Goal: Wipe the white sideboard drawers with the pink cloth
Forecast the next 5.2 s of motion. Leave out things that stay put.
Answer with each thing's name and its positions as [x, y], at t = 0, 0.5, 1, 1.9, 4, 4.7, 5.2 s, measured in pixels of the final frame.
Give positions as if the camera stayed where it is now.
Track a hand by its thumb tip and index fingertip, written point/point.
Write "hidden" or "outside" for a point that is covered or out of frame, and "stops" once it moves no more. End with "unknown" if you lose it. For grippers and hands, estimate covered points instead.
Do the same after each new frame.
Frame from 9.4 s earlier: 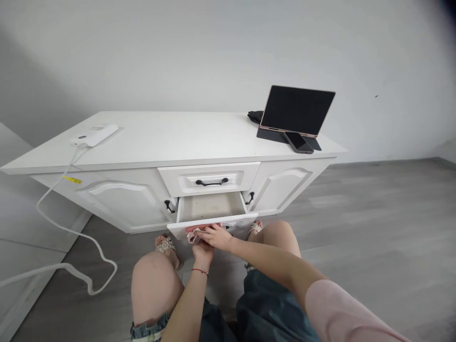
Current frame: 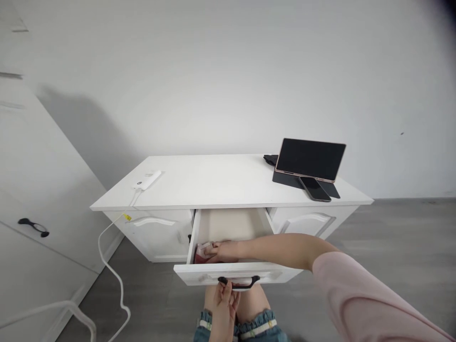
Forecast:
pink cloth: [205, 253] [208, 220] [218, 215] [241, 255] [254, 250] [261, 266] [182, 275]
left hand: [230, 282]/[225, 279] [228, 284]/[224, 280] [226, 284]/[224, 281] [229, 284]/[227, 283] [233, 288]/[229, 287] [232, 286]/[230, 286] unknown
right hand: [217, 266]/[208, 268] [219, 228]/[206, 225] [224, 221]/[214, 215] [249, 260]/[235, 263] [267, 256]/[247, 246] [277, 292]/[260, 277] [200, 295]/[181, 287]

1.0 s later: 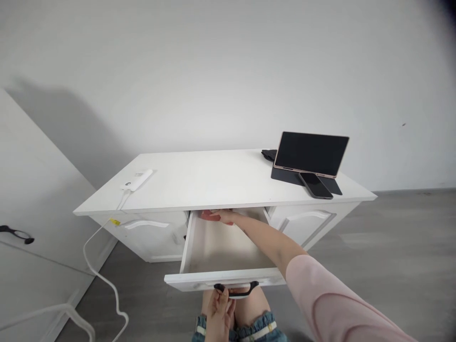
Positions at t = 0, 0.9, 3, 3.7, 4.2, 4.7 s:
pink cloth: [214, 216] [239, 258] [252, 255] [259, 273] [174, 285] [216, 285]
left hand: [223, 289]/[221, 286] [226, 291]/[224, 290] [230, 297]/[226, 295] [229, 294]/[227, 294] unknown
right hand: [221, 222]/[210, 216] [247, 263]/[233, 267] [266, 262]/[245, 251] [277, 300]/[258, 285] [194, 306]/[173, 299] unknown

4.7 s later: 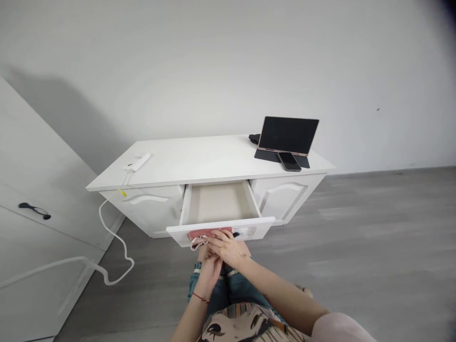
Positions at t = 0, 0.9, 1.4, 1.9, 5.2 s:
pink cloth: [206, 233] [253, 234] [222, 237] [193, 232] [248, 252]
white drawer with black handle: hidden [220, 229] [219, 226] [217, 193] [217, 193]

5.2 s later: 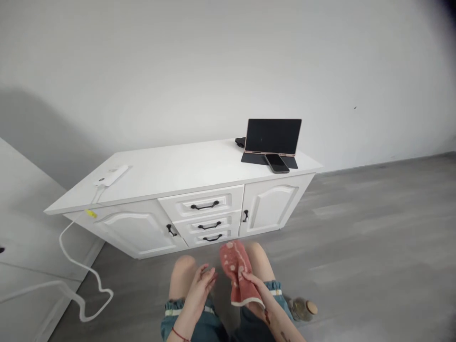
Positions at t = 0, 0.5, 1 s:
pink cloth: [238, 272] [257, 226] [257, 224]
left hand: [213, 268]/[208, 264] [207, 224]/[203, 225] [208, 232]/[205, 228]
right hand: [242, 269]/[239, 269] [257, 218]/[256, 212] [260, 216]/[263, 209]

